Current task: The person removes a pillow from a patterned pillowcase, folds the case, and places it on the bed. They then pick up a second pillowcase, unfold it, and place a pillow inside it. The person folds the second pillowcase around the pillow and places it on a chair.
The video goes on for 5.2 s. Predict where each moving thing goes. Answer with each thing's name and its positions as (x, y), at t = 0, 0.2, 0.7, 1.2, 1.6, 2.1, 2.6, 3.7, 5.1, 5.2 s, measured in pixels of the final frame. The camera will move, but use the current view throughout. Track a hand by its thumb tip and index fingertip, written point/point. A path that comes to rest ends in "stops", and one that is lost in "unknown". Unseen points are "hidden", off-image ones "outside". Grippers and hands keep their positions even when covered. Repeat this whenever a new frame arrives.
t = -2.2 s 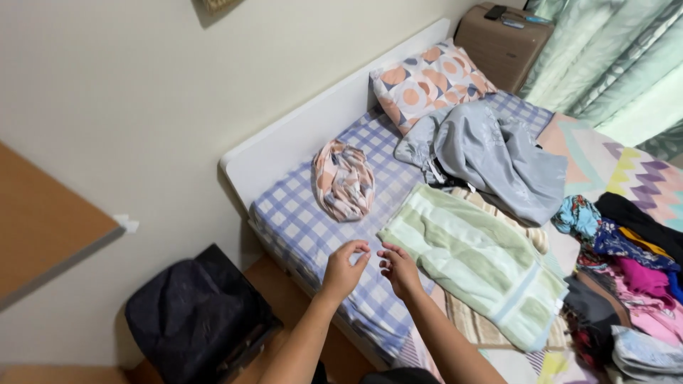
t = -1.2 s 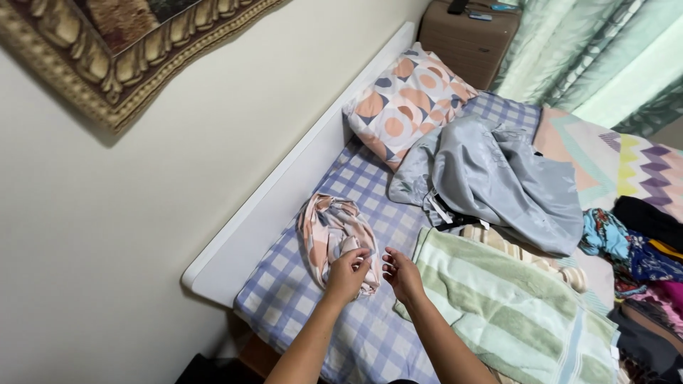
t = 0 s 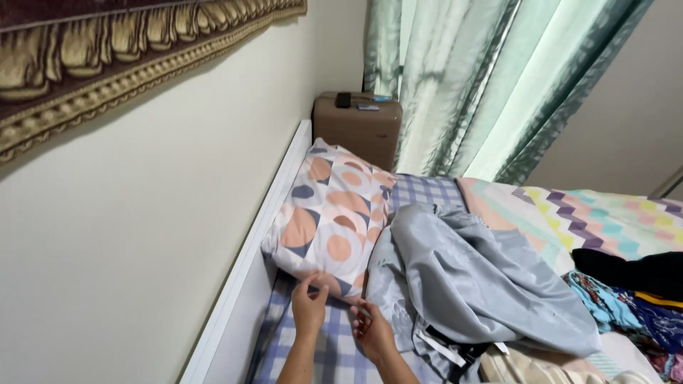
peach and blue patterned pillowcase: (332, 217) (332, 217) (329, 213) (329, 215) (344, 236) outside outside outside outside outside
left hand: (326, 286)/(316, 276) (327, 272)/(314, 262) (315, 257)/(303, 263) (311, 271)/(315, 273) (352, 312)/(359, 319) outside outside outside outside outside
right hand: (370, 305)/(360, 303) (361, 288)/(352, 287) (365, 289)/(357, 289) (368, 296)/(359, 299) (376, 293)/(368, 306) outside outside outside outside outside

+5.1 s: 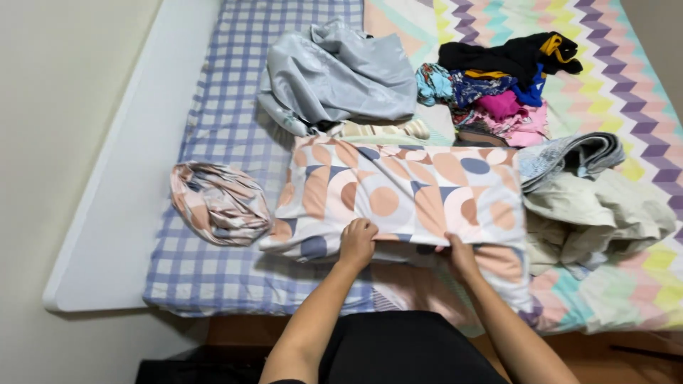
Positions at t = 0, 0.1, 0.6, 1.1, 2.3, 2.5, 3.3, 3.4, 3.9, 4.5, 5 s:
peach and blue patterned pillowcase: (400, 203) (395, 203) (428, 213) (418, 214) (403, 262) (397, 242) (421, 195) (421, 194) (417, 235) (420, 215) (425, 213)
left hand: (371, 236)/(376, 229) (372, 244)/(377, 239) (415, 221)/(403, 227) (411, 222)/(406, 226) (381, 226)/(381, 228) (395, 197)/(393, 200) (384, 218)/(368, 182) (370, 211)/(361, 178) (384, 195)/(381, 196) (333, 202)/(302, 193) (362, 217)/(363, 216)
right hand: (446, 233)/(440, 238) (447, 241)/(439, 251) (441, 227)/(427, 249) (439, 227)/(421, 254) (441, 218)/(429, 230) (417, 233)/(413, 253) (444, 199)/(433, 217) (441, 199)/(431, 214) (463, 194)/(459, 210) (442, 173)/(433, 185) (421, 185)/(416, 192)

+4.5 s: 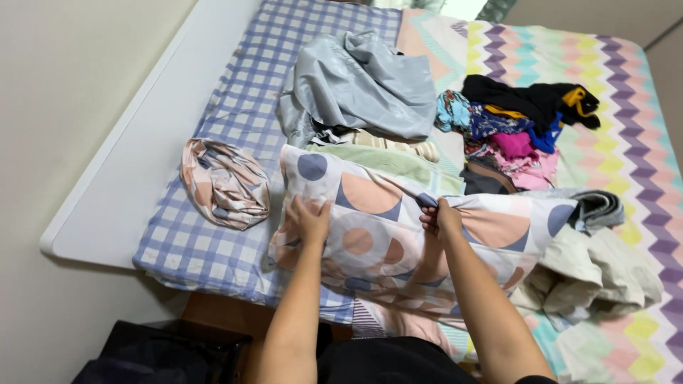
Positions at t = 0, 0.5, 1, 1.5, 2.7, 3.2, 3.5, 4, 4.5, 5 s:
peach and blue patterned pillowcase: (411, 235) (417, 234) (400, 234) (384, 220) (394, 248) (390, 247) (400, 254) (408, 242) (441, 245) (444, 236)
white quilted pillow: hidden hidden hidden hidden (324, 223) (340, 213) (355, 219) (358, 177) (401, 179) (399, 172)
left hand: (328, 205)/(299, 190) (354, 226)/(355, 225) (331, 223)/(333, 223) (305, 171)/(306, 164) (299, 220)/(305, 216) (321, 213)/(319, 215) (326, 219)/(318, 222) (318, 228)/(307, 228) (318, 243)/(316, 244) (319, 253)/(318, 256)
right hand: (441, 198)/(429, 208) (419, 206)/(412, 212) (341, 204)/(349, 202) (343, 203)/(345, 208) (371, 200)/(372, 200) (294, 255)/(316, 265) (331, 250)/(337, 257) (345, 207)/(334, 222) (415, 195)/(409, 204) (401, 189)/(388, 196)

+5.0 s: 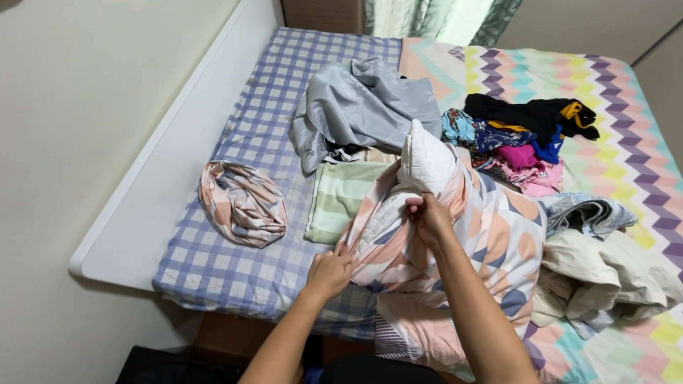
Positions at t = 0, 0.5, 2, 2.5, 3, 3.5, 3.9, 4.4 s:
peach and blue patterned pillowcase: (470, 237) (460, 238) (452, 248) (466, 256) (480, 264) (471, 269) (485, 270) (477, 271)
white quilted pillow: (418, 179) (404, 181) (358, 237) (349, 243) (364, 265) (344, 277) (356, 267) (342, 259)
left hand: (349, 263)/(348, 267) (356, 253)/(354, 252) (351, 270)/(342, 273) (377, 241)/(371, 220) (378, 224)/(369, 218) (368, 249)/(362, 248) (347, 249)/(341, 250) (408, 255)/(399, 238)
right hand: (421, 196)/(409, 203) (404, 200)/(391, 207) (369, 208)/(390, 187) (396, 232)/(394, 234) (408, 262)/(411, 266) (376, 237)/(381, 227) (431, 224)/(438, 225) (418, 238)/(422, 240)

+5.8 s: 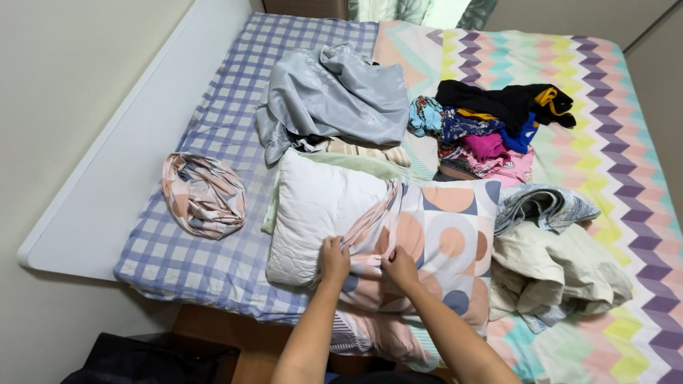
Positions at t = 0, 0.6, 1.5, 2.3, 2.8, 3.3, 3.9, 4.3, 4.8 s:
peach and blue patterned pillowcase: (432, 247) (427, 246) (426, 239) (450, 230) (447, 235) (442, 244) (455, 245) (455, 257) (487, 268)
white quilted pillow: (320, 219) (312, 213) (300, 204) (324, 204) (330, 220) (330, 235) (335, 234) (324, 247) (365, 257)
left hand: (347, 246)/(342, 233) (332, 264)/(337, 248) (345, 217)/(347, 218) (337, 227)/(347, 224) (327, 253)/(330, 248) (370, 244)/(368, 240) (368, 270)/(367, 271) (397, 242)/(380, 220) (394, 235)/(395, 232)
right hand: (383, 257)/(394, 257) (368, 251)/(361, 251) (338, 277)/(347, 276) (402, 247)/(407, 230) (438, 257)/(438, 253) (402, 253)/(413, 254) (414, 213)/(413, 209) (409, 228)/(405, 238) (511, 224)/(506, 228)

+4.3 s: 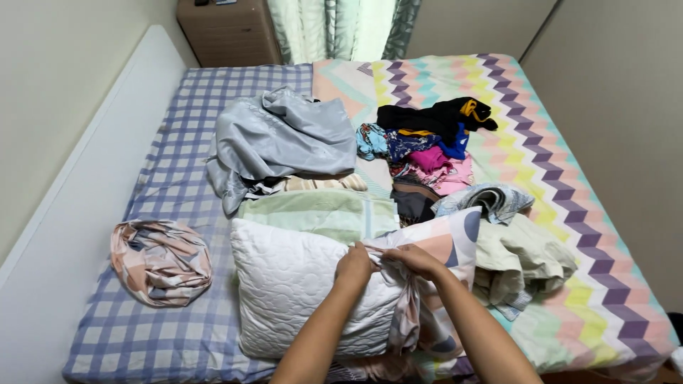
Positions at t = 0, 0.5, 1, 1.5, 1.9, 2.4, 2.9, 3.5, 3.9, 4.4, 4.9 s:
peach and blue patterned pillowcase: (435, 272) (465, 275) (490, 285) (479, 282) (484, 290) (454, 289) (454, 282) (519, 281) (538, 306) (614, 345) outside
white quilted pillow: (309, 288) (333, 286) (348, 274) (348, 282) (361, 268) (347, 257) (354, 257) (359, 256) (363, 265) stops
left hand: (379, 268)/(359, 250) (375, 262)/(375, 259) (449, 256)/(441, 235) (465, 269)/(454, 270) (442, 242)/(438, 242) (419, 296)/(415, 292) (417, 312)/(418, 300) (446, 306)/(442, 293) (520, 336)/(503, 327) (478, 316)/(474, 315) outside/(640, 379)
right hand: (387, 252)/(386, 263) (477, 230)/(474, 235) (486, 260)/(501, 245) (501, 246)/(502, 242) (498, 260)/(506, 245) (460, 327)/(469, 327) (459, 309)/(463, 311) (558, 288)/(553, 291) (575, 328)/(569, 329) outside outside

